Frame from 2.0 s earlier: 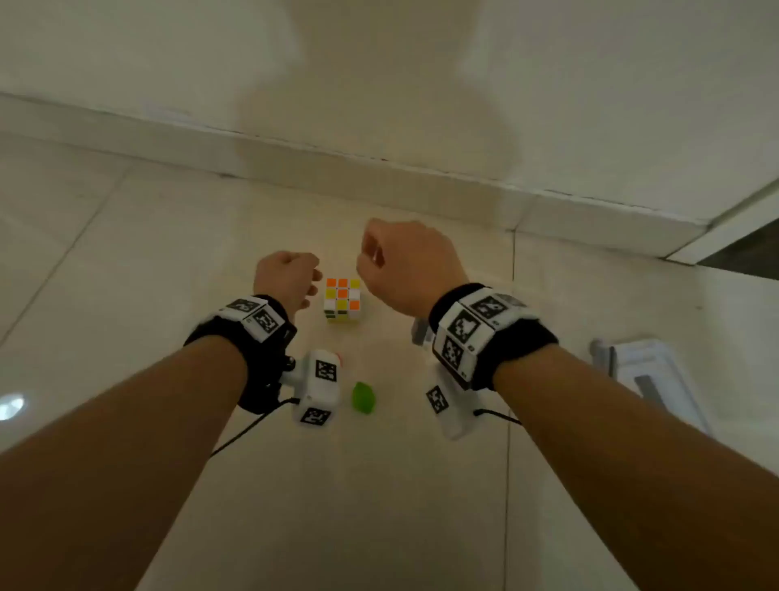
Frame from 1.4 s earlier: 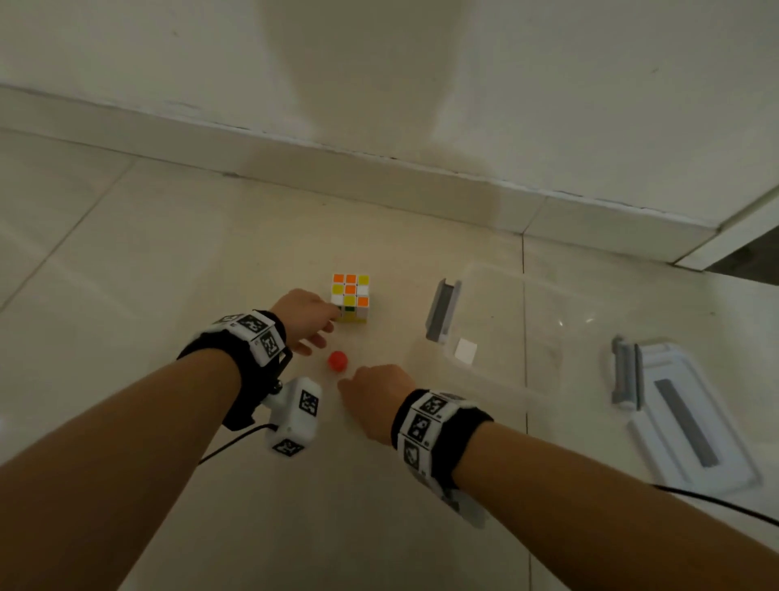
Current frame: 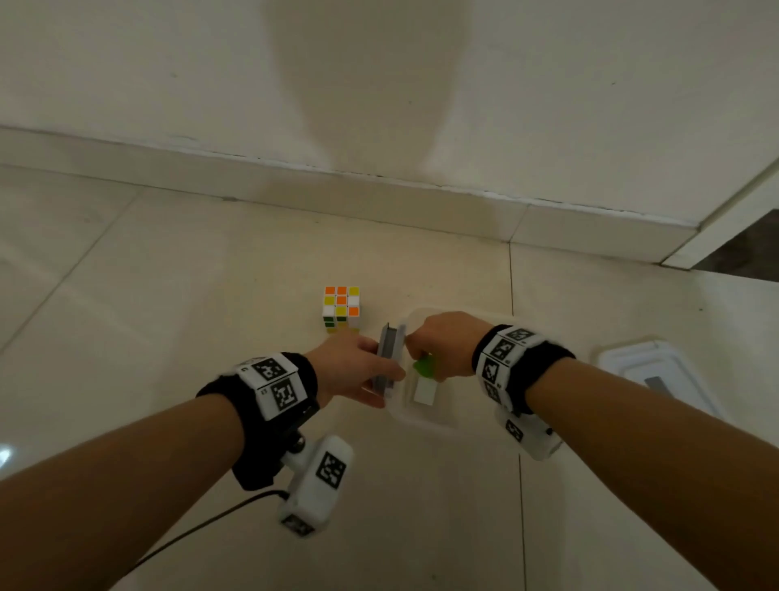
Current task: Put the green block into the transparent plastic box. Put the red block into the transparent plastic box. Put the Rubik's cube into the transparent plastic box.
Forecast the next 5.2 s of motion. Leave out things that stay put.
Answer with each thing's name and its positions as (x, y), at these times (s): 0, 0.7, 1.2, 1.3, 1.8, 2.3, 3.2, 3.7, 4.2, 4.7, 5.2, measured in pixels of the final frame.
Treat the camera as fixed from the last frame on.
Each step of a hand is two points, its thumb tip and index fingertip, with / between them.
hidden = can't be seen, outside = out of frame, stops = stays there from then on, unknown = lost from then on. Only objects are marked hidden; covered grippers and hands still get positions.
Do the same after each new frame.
red block: (332, 369) (332, 369) (337, 363) (334, 348) (401, 268) (468, 379) (478, 400) stops
Rubik's cube: (341, 306) (341, 306) (341, 306) (341, 306) (341, 306) (341, 306) (341, 306) (370, 271) (441, 285) (441, 390) (425, 390)
left hand: (404, 375)/(397, 373) (345, 317)/(344, 326) (339, 370)/(342, 362) (346, 362)/(344, 356) (399, 256)/(406, 274) (413, 324)/(398, 333) (357, 307)/(351, 273) (370, 258)/(357, 250) (419, 256)/(422, 263) (412, 326)/(406, 325) (414, 327)/(405, 325)
right hand: (424, 361)/(431, 357) (432, 340)/(430, 332) (415, 303)/(415, 303) (413, 306)/(413, 306) (388, 278)/(393, 260) (472, 389)/(469, 368) (446, 306)/(453, 308) (413, 275)/(420, 250) (426, 294)/(433, 255) (433, 404)/(437, 364) (417, 411)/(423, 366)

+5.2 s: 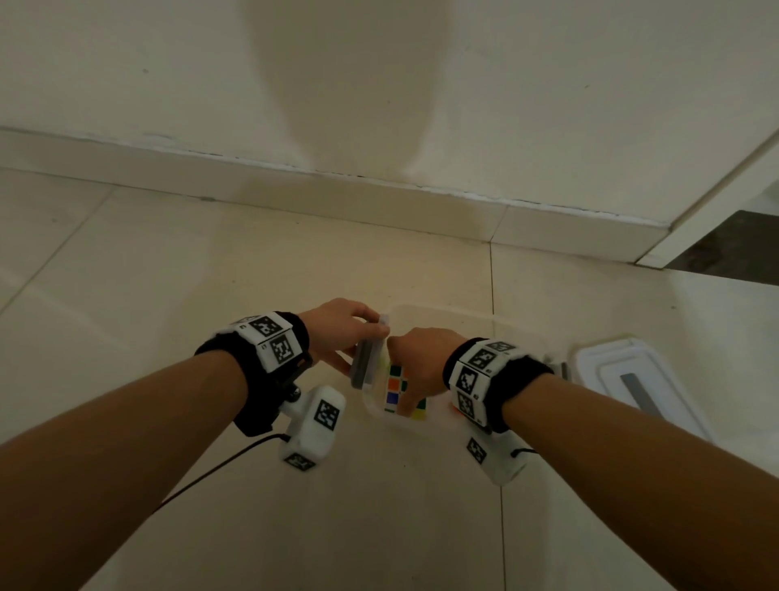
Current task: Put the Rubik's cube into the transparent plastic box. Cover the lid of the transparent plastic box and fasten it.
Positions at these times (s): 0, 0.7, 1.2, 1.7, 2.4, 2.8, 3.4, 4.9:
white box lid with grey handle: (640, 394) (640, 394) (640, 394) (662, 416) (614, 289) (501, 360) (483, 373) (431, 342)
left hand: (391, 328)/(384, 326) (396, 323)/(386, 323) (462, 303)/(456, 312) (475, 304)/(467, 307) (438, 283)/(432, 299) (379, 266)/(377, 300) (406, 349)/(392, 352) (365, 330)/(339, 348)
right hand: (395, 412)/(401, 367) (494, 245)/(513, 266) (622, 365)/(635, 361) (618, 391)/(638, 362) (561, 287)/(573, 265) (460, 364)/(458, 322) (464, 368)/(458, 348) (505, 361)/(530, 357)

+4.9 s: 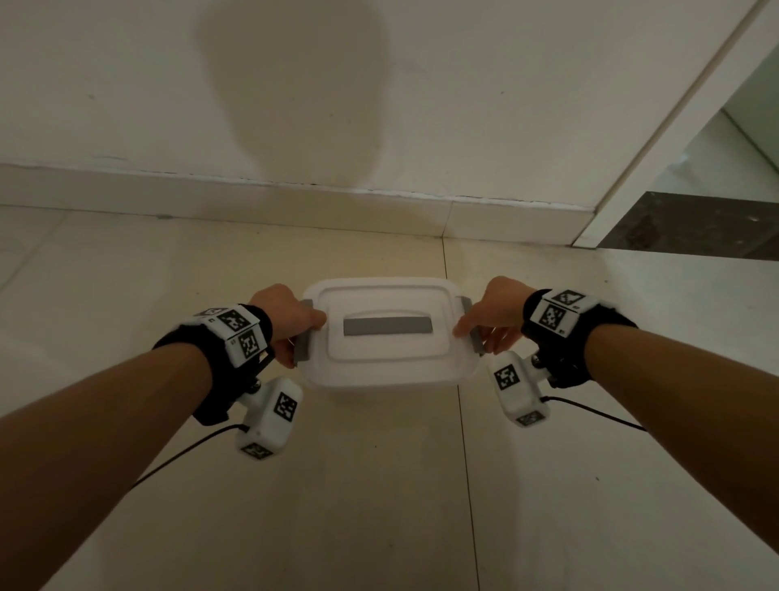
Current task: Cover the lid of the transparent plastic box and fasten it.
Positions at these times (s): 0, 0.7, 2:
transparent plastic box: (388, 347) (388, 347) (394, 230)
white box lid with grey handle: (388, 328) (388, 328) (394, 211)
left hand: (326, 322)/(303, 341) (323, 330)/(297, 347) (340, 212)/(335, 222)
right hand: (455, 337)/(477, 332) (447, 321)/(472, 323) (446, 226)/(451, 232)

